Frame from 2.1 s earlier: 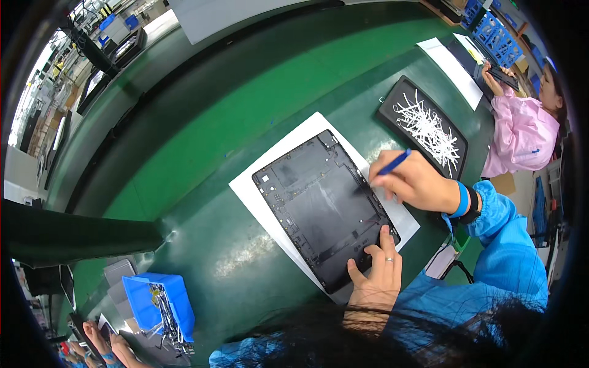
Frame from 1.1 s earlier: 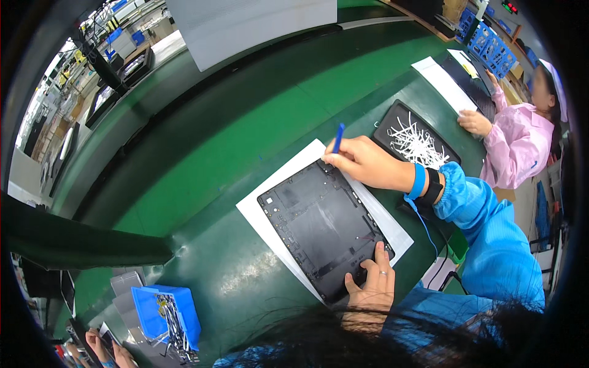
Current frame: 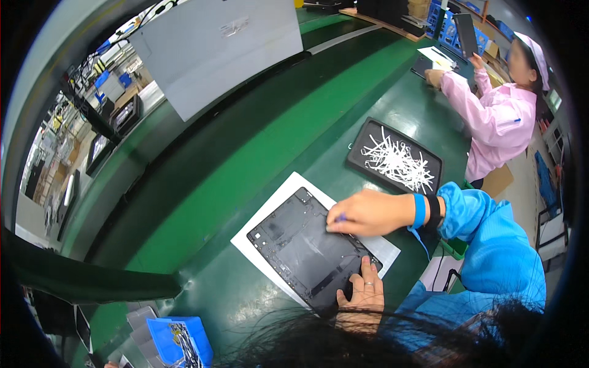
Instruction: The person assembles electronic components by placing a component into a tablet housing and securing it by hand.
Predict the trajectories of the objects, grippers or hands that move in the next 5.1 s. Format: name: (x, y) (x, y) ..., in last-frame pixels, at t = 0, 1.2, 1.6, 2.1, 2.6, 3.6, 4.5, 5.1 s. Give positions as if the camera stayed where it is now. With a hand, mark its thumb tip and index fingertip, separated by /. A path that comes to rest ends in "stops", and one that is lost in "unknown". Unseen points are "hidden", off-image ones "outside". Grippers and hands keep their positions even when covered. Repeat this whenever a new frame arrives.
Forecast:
blue plastic pry tool: (340, 219) (347, 107) stops
thin black flex cable with gold connector: hidden hidden hidden (147, 355) (119, 345) (178, 343) (298, 210) (279, 224)
left hand: (369, 291)/(370, 267) (364, 294)/(364, 266) (189, 324)/(187, 332) (149, 335)/(147, 339) (110, 344)/(113, 346) (177, 339)/(172, 334) (297, 217)/(298, 198) (267, 214)/(275, 205)
right hand: (335, 230)/(338, 227) (338, 197)/(336, 186) (345, 191)/(351, 188) (346, 204)/(352, 199) (340, 219)/(346, 211) (336, 218)/(350, 212) (313, 210)/(311, 204) (384, 132)/(386, 131)

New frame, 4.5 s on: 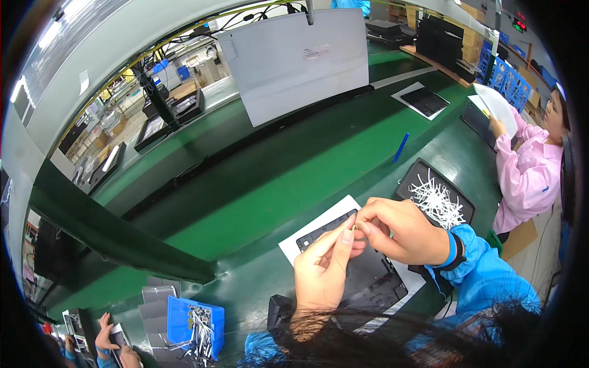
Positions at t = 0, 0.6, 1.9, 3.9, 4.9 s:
thin black flex cable with gold connector: (352, 228) (329, 238) (351, 236) (324, 260) (327, 260)
left hand: (351, 233)/(353, 218) (322, 227)/(328, 222) (348, 241)/(348, 231) (314, 292)/(304, 269) (314, 287)/(312, 262)
right hand: (365, 230)/(365, 224) (430, 174)/(431, 174) (371, 242)/(370, 246) (328, 257)/(333, 257) (335, 252)/(344, 250)

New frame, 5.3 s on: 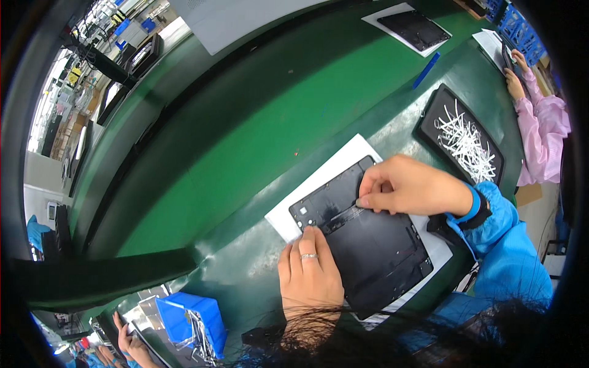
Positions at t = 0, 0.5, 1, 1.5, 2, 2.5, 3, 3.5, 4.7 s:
left hand: (319, 260)/(313, 229) (323, 257)/(315, 232) (334, 266)/(315, 240) (335, 267)/(316, 242) (333, 270)/(315, 248) (358, 260)/(335, 232) (357, 247)/(358, 214) (354, 248)/(358, 226) (345, 245)/(357, 228)
right hand: (365, 204)/(371, 204) (364, 202)/(373, 199) (371, 201)/(380, 199) (373, 204)/(382, 200) (374, 205)/(382, 200) (372, 202)/(380, 200) (374, 201)/(380, 198) (364, 195)/(380, 190) (371, 199)/(386, 186)

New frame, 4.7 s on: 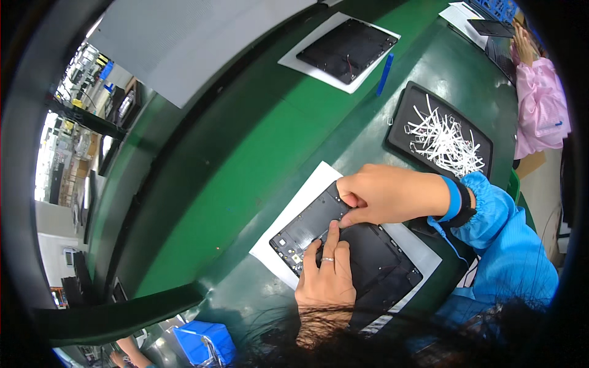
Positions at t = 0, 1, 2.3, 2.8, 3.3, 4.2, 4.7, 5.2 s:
blue plastic pry tool: (385, 75) (385, 75) (385, 75) (385, 75) (385, 75) (376, 74) (372, 74) (312, 175)
black tablet housing with white liner sheet: (348, 252) (348, 252) (238, 211) (159, 270) stops
black tablet housing with white liner sheet: (347, 51) (347, 51) (347, 51) (347, 51) (347, 51) (329, 148) (341, 251) (345, 271)
left hand: (332, 267)/(341, 249) (311, 319)/(304, 309) (201, 242)/(203, 233) (217, 187)/(205, 187) (287, 121)/(278, 130) (335, 209)/(326, 193) (326, 290)/(319, 279) (296, 324)/(290, 312)
right hand: (349, 221)/(363, 205) (331, 215)/(348, 198) (306, 178)/(307, 143) (309, 199)/(308, 174) (354, 254)/(358, 226) (378, 100)/(387, 74) (368, 100)/(370, 100) (341, 191)/(333, 189)

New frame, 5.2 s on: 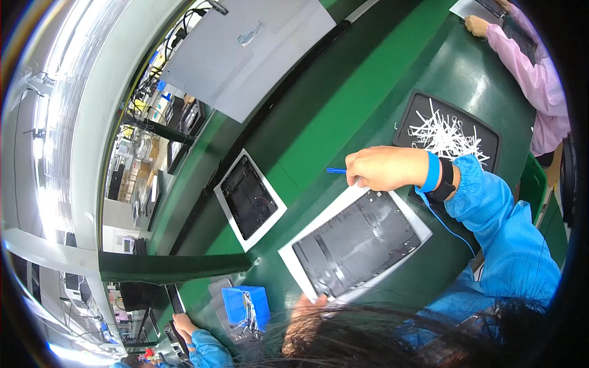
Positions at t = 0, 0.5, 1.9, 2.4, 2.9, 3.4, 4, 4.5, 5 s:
blue plastic pry tool: (339, 171) hidden (340, 148) (335, 156) (331, 144) (344, 152) (349, 147) (352, 144) (344, 144)
black tablet housing with white liner sheet: (355, 244) (341, 226) (364, 231) (358, 206) (357, 210) (358, 209) (362, 207) (363, 205) (358, 203)
left hand: (323, 297)/(320, 287) (287, 218)/(282, 212) (316, 218)/(312, 206) (314, 203)/(312, 195) (313, 205)/(312, 197) (311, 198)/(308, 191) (317, 191)/(312, 188) (317, 195)/(312, 186) (319, 165)/(314, 156)
right hand: (362, 184)/(356, 182) (388, 222)/(393, 207) (353, 181)/(350, 161) (347, 176)/(350, 170) (341, 176)/(343, 163) (348, 177)/(351, 166) (352, 173)/(355, 162) (352, 172)/(355, 162) (346, 171)/(351, 163)

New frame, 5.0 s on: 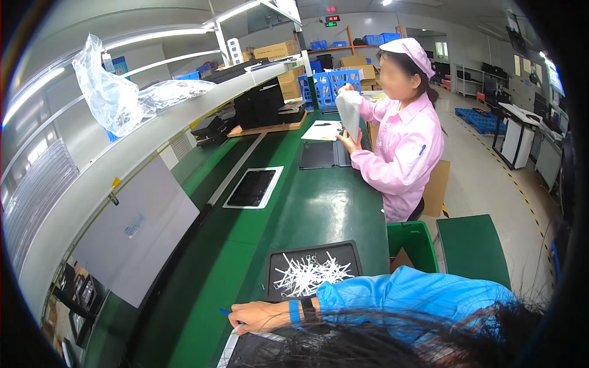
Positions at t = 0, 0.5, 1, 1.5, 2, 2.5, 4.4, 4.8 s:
blue plastic pry tool: (227, 314) (230, 315) (233, 317) (227, 352) (221, 366) (245, 319) outside outside
left hand: (215, 338)/(208, 331) (201, 340)/(194, 334) (185, 350)/(179, 344) unknown
right hand: (239, 335)/(240, 327) (243, 334)/(244, 326) (242, 336)/(244, 328) (235, 358)/(238, 349) outside (252, 326)/(256, 316) outside outside

